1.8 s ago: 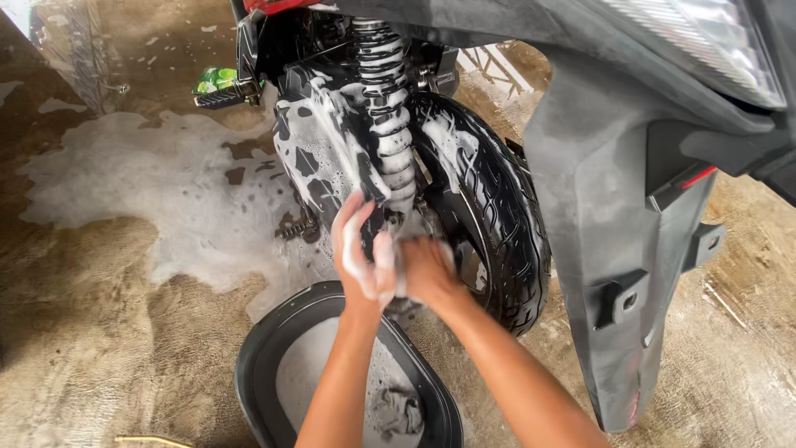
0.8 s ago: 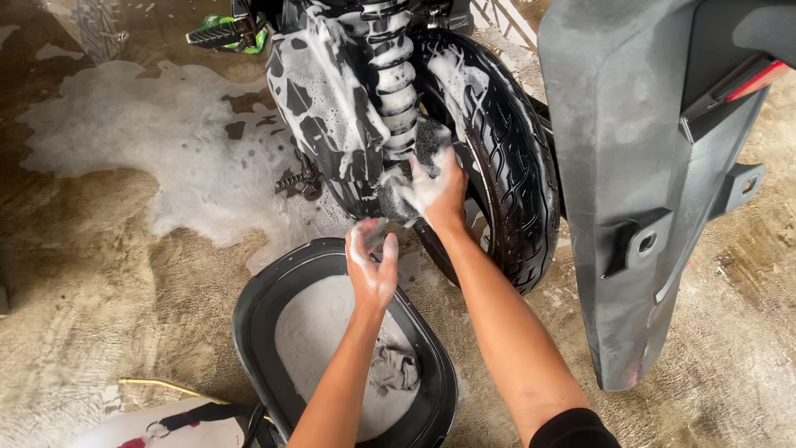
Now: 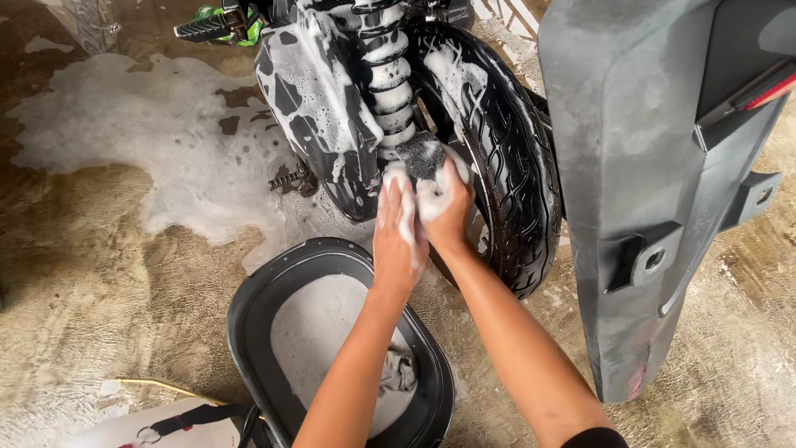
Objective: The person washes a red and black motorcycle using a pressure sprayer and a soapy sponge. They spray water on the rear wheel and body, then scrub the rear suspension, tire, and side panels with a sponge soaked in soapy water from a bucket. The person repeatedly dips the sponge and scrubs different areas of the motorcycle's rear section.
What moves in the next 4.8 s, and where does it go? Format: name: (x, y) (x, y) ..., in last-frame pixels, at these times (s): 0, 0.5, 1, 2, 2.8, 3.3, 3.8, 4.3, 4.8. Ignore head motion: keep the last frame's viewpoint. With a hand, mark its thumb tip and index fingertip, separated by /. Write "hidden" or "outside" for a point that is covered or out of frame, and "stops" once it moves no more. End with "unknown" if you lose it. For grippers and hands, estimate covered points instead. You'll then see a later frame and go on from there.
black sponge: (422, 162) (395, 178) (408, 168) (387, 221) (315, 343) (301, 347) stops
grey cloth rag: (397, 370) (397, 370) (397, 370) (397, 370) (397, 370) (369, 351) (364, 332) (359, 330) (348, 304)
left hand: (414, 221)/(403, 182) (398, 232)/(388, 204) (405, 226)/(402, 193) (396, 248)/(397, 217) (341, 315)/(324, 308) (367, 313)/(346, 306) (362, 344)/(347, 329) (348, 302)/(350, 299) (324, 280)/(351, 272)
right hand: (426, 181)/(430, 155) (388, 200)/(395, 191) (404, 184)/(421, 143) (403, 209)/(408, 174) (382, 349)/(378, 332) (369, 305)/(360, 301) (397, 354)/(382, 329) (360, 322)/(358, 302) (347, 281)/(355, 271)

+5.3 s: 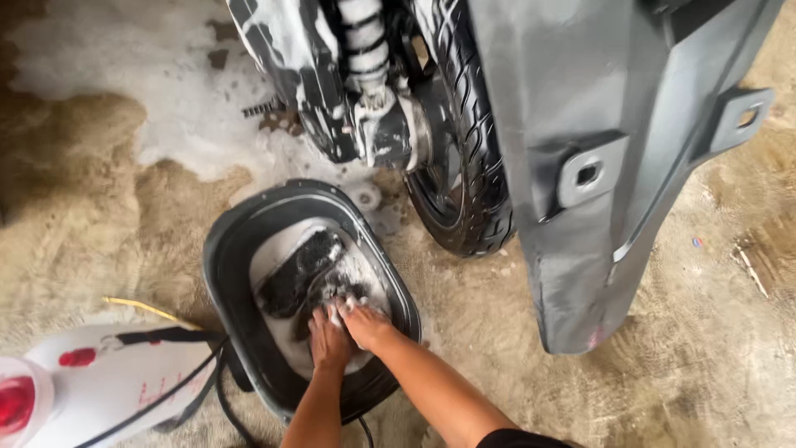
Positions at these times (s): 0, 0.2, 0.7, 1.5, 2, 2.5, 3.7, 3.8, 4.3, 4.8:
grey cloth rag: (338, 296) (337, 304) (326, 302) (327, 292) (347, 306) (312, 291) outside outside outside outside
left hand: (347, 329)/(335, 297) (345, 327)/(341, 317) (332, 308)/(320, 296) (311, 300)/(306, 302) (374, 327)/(346, 302) (281, 267)/(296, 238) (447, 17)/outside (445, 4)/outside outside outside
right hand: (365, 329)/(339, 297) (363, 332)/(352, 311) (370, 337)/(342, 302) (349, 268)/(348, 269) (360, 304)/(363, 309) (280, 249)/(288, 251) (391, 106)/(427, 70) (391, 109)/(426, 72) (386, 115)/(419, 79) (386, 119)/(417, 82)

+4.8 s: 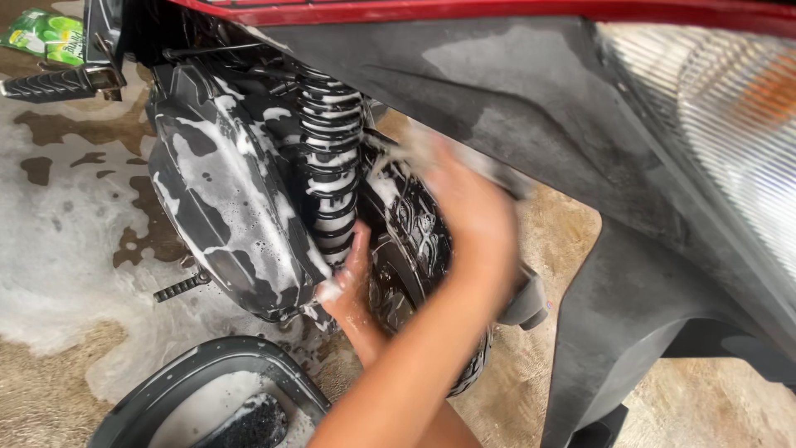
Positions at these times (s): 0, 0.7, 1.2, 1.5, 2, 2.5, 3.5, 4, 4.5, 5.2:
grey cloth rag: (479, 165) (468, 178) (394, 143) (456, 164) (408, 128) (566, 198) (471, 141) (506, 168) (571, 195) (599, 188)
left hand: (437, 134)/(454, 120) (435, 147)/(461, 141) (363, 121)/(395, 122) (455, 142)/(459, 151) (390, 100)/(422, 117) (539, 136)/(565, 132) (435, 66)/(476, 62) (456, 139)/(505, 127) (524, 151)/(577, 153) (581, 155)/(626, 170)
right hand: (315, 256)/(348, 207) (316, 256)/(346, 207) (317, 260)/(344, 211) (318, 257)/(349, 209) (325, 260)/(353, 214) (324, 257)/(352, 211) (318, 260)/(351, 221) (319, 254)/(354, 209) (346, 260)/(366, 205) (349, 256)/(368, 203)

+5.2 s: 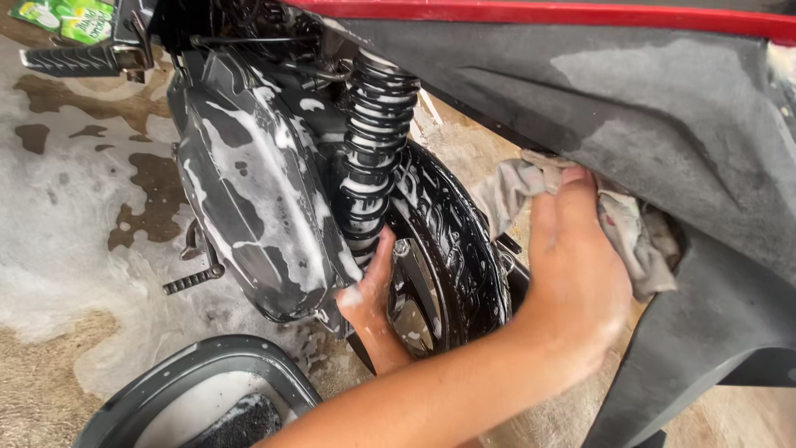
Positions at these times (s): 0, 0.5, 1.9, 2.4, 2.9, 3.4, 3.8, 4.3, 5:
grey cloth rag: (591, 212) (452, 131) (492, 195) (322, 401) (233, 438) outside outside outside (278, 433)
left hand: (576, 181)/(615, 197) (480, 121)/(507, 140) (477, 180)/(501, 179) (342, 404)/(339, 377) outside/(236, 444) outside/(233, 436) outside/(232, 444) (264, 447)/(262, 423) (271, 447)/(244, 411)
right hand: (342, 271)/(363, 219) (350, 282)/(369, 233) (341, 287)/(355, 241) (284, 360)/(283, 311) (255, 411)/(245, 399) (279, 436)/(280, 425) outside/(267, 436) (280, 427)/(287, 419) (278, 418)/(297, 396)

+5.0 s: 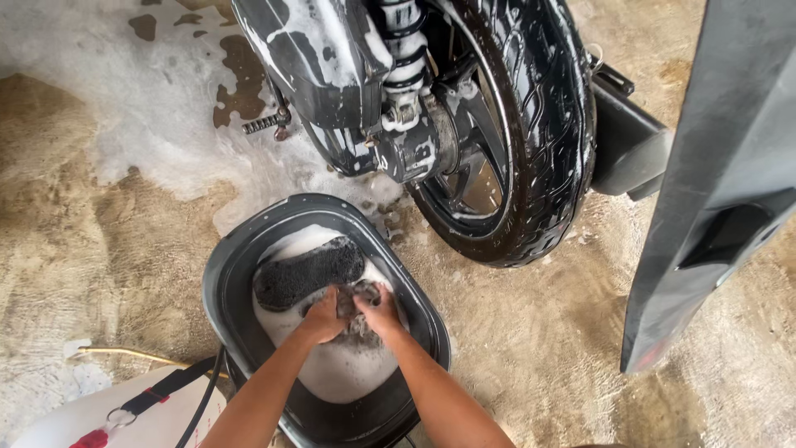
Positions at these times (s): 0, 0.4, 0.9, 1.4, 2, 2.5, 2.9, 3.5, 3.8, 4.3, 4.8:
grey cloth rag: (356, 310) (347, 302) (343, 282) (338, 296) (360, 90) (372, 68) outside outside outside outside outside
left hand: (350, 318)/(329, 287) (347, 297)/(343, 285) (343, 278)/(335, 268) (333, 257)/(341, 267) (312, 38)/(381, 54) (382, 74)/(416, 77) outside outside outside outside outside
right hand: (357, 296)/(374, 285) (361, 292)/(357, 286) (353, 278)/(353, 270) (354, 271)/(338, 272) unknown

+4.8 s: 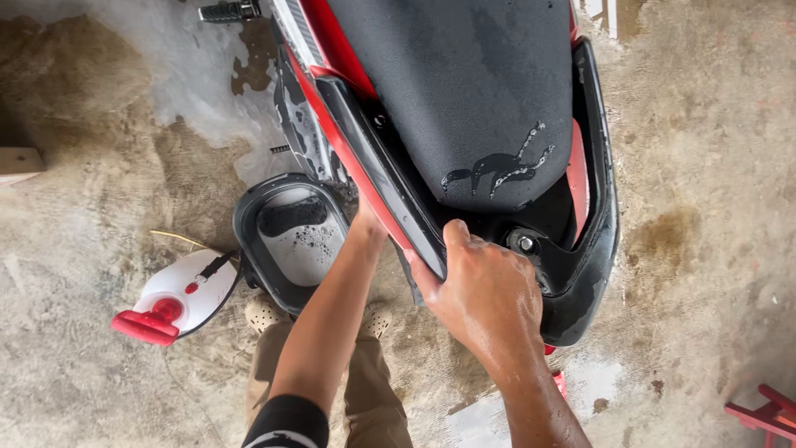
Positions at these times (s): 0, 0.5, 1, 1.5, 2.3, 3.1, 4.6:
grey cloth rag: (362, 206) (373, 226) (400, 255) (365, 234) hidden (395, 224) (405, 270)
left hand: (372, 160)/(405, 156) (377, 229)/(381, 208) (385, 246)/(405, 225) (366, 245)/(353, 243) (370, 161)/(398, 156) (384, 215)/(391, 201) (404, 269)/(406, 259)
right hand: (412, 252)/(450, 258) (414, 251)/(454, 253) (415, 248)/(457, 250) (422, 247)/(464, 247) (419, 254)/(459, 254) (425, 244)/(471, 250) (467, 333)/(478, 316)

